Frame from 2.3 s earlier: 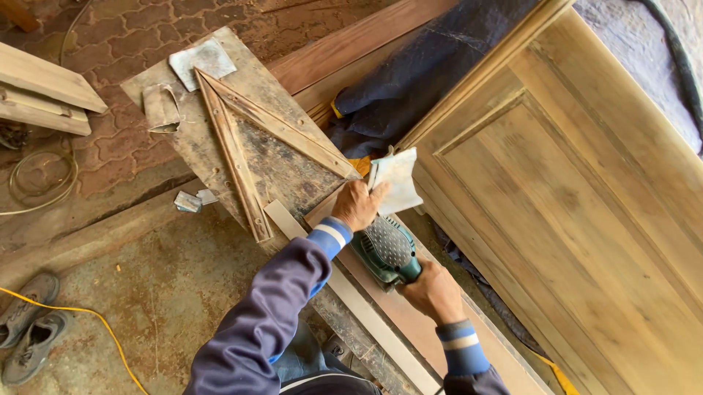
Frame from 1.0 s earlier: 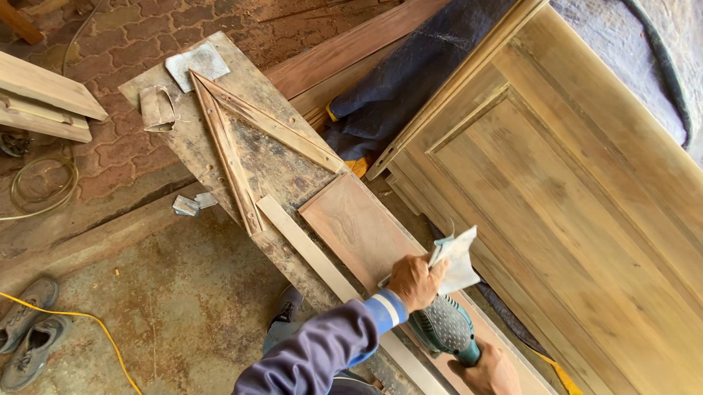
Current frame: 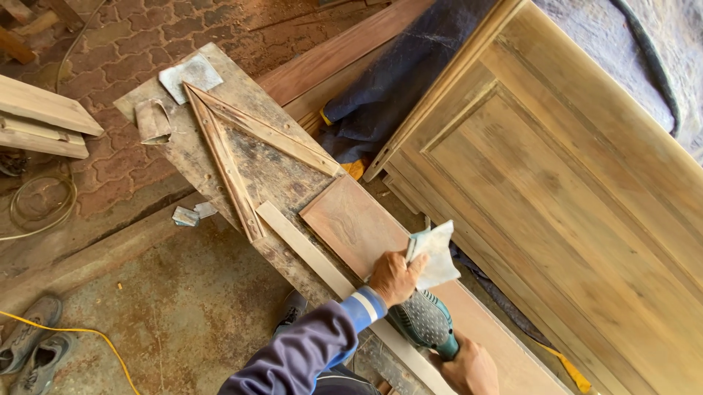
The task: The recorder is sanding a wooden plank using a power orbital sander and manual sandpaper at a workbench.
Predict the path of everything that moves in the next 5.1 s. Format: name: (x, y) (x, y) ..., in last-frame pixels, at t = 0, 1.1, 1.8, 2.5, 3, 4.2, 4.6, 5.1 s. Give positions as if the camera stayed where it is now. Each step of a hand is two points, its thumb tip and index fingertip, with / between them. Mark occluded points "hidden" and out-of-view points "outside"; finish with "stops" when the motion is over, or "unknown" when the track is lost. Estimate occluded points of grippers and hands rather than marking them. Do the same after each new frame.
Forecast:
teal orbital sander: (421, 319) (361, 236) outside outside outside (513, 330) (483, 304) (434, 277)
wide reddish wooden plank: (439, 298) (439, 298) (492, 357) (425, 324) stops
folded gray-white sandpaper: (433, 255) (361, 170) (488, 292) (549, 325) outside (560, 280) (520, 249) (462, 216)
left hand: (425, 255)/(419, 267) (356, 177)/(347, 190) (469, 298)/(483, 285) (537, 331)/(519, 328) outside (553, 280)/(540, 276) (513, 251)/(499, 253) (453, 215)/(446, 221)
right hand: (430, 354)/(439, 339) (379, 269)/(390, 254) outside outside outside (520, 362)/(525, 357) (490, 335)/(501, 331) (446, 306)/(456, 303)

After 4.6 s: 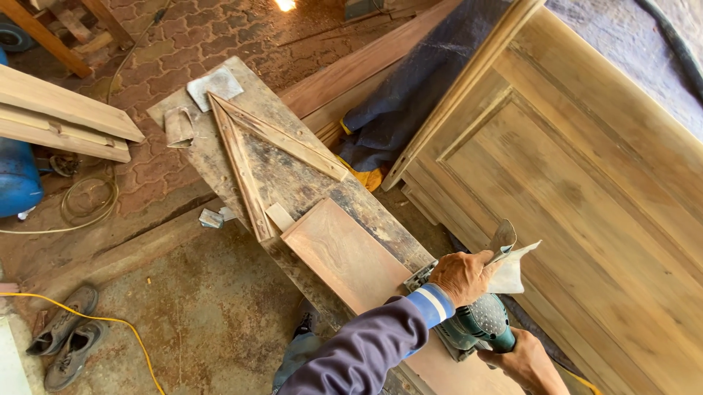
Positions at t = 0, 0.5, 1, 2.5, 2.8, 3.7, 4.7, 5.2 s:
teal orbital sander: (470, 317) (420, 285) (389, 251) outside outside (478, 375) (365, 276) (337, 251)
folded gray-white sandpaper: (507, 261) (448, 225) (413, 189) outside outside (509, 320) (380, 215) (353, 192)
left hand: (500, 263)/(487, 264) (438, 223)/(433, 229) (403, 184)/(406, 188) outside outside (498, 323)/(488, 326) (370, 213)/(367, 225) (343, 192)/(332, 213)
right hand: (478, 350)/(492, 347) (432, 316)/(443, 314) (400, 280)/(411, 276) outside outside outside (379, 313)/(388, 301) (352, 288)/(362, 275)

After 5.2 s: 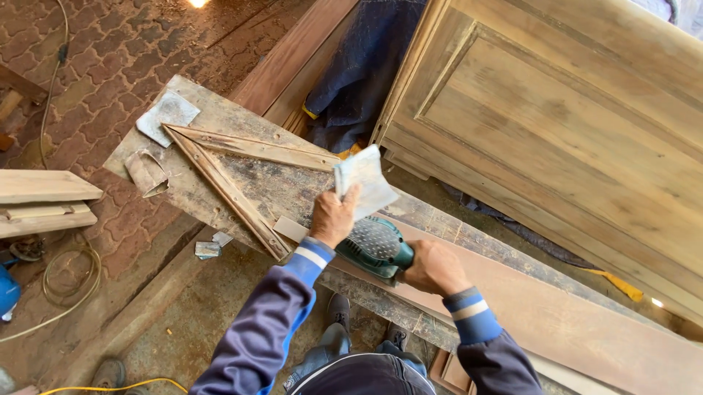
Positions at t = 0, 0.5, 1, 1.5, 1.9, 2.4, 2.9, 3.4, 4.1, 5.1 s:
teal orbital sander: (371, 245) (364, 261) (515, 326) (652, 380) (691, 383) (616, 314) (626, 300) outside outside outside
wide reddish wooden plank: (505, 302) (505, 302) (505, 302) (505, 302) (505, 302) (505, 302) (511, 305) (507, 305) (553, 306) (633, 335)
folded gray-white sandpaper: (365, 182) (329, 191) (475, 251) (637, 306) outside (598, 243) (480, 225) (521, 289) (570, 271) outside
left hand: (355, 187)/(351, 211) (330, 203)/(324, 213) (472, 257)/(460, 272) (629, 308)/(604, 310) outside/(684, 319) (598, 244)/(580, 247) (484, 235)/(469, 244) (499, 302)/(525, 282) (554, 289)/(573, 271) outside
right hand: (401, 274)/(403, 258) (398, 290)/(397, 277) (534, 355)/(524, 338) outside/(644, 390) outside/(683, 390) (621, 332)/(616, 315) (631, 334)/(631, 325) outside outside outside

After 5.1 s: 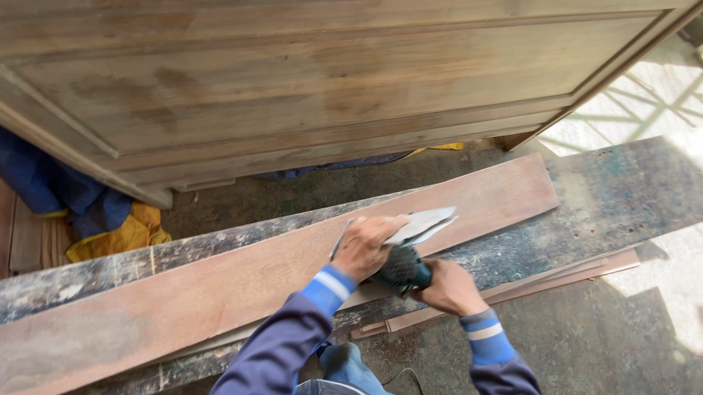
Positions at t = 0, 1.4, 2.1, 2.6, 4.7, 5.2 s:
teal orbital sander: (398, 267) (546, 258) (531, 254) stops
folded gray-white sandpaper: (422, 226) (282, 298) (316, 312) (270, 306) hidden hidden
folded gray-white sandpaper: hidden hidden hidden (302, 292) (348, 216) (320, 256)
left hand: (391, 235)/(408, 219) (284, 307)/(289, 307) (293, 314)/(323, 319) (262, 315)/(283, 318) unknown
right hand: (411, 292)/(419, 276) (546, 250)/(539, 257) (335, 346)/(352, 286) (307, 328)/(293, 301) (332, 244)/(328, 230) (355, 261)/(356, 254)

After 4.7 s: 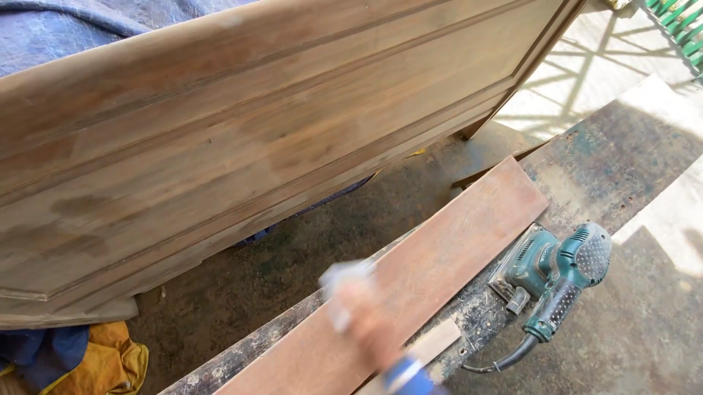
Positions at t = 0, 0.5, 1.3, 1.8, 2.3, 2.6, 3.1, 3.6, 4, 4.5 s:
folded gray-white sandpaper: hidden hidden outside outside outside outside (401, 301) (405, 306) outside outside
folded gray-white sandpaper: (347, 289) (327, 341) (380, 319) (383, 304) (397, 293) (416, 303) (451, 272) (450, 272) (311, 368) (291, 327)
right hand: (338, 328)/(329, 312) (369, 335)/(367, 325) (382, 335)/(380, 316) (378, 330)/(380, 318) (383, 322)/(384, 320) (398, 335)/(390, 323) (429, 287)/(435, 269) (428, 286)/(435, 268) (337, 368)/(329, 343) (317, 334)/(304, 307)

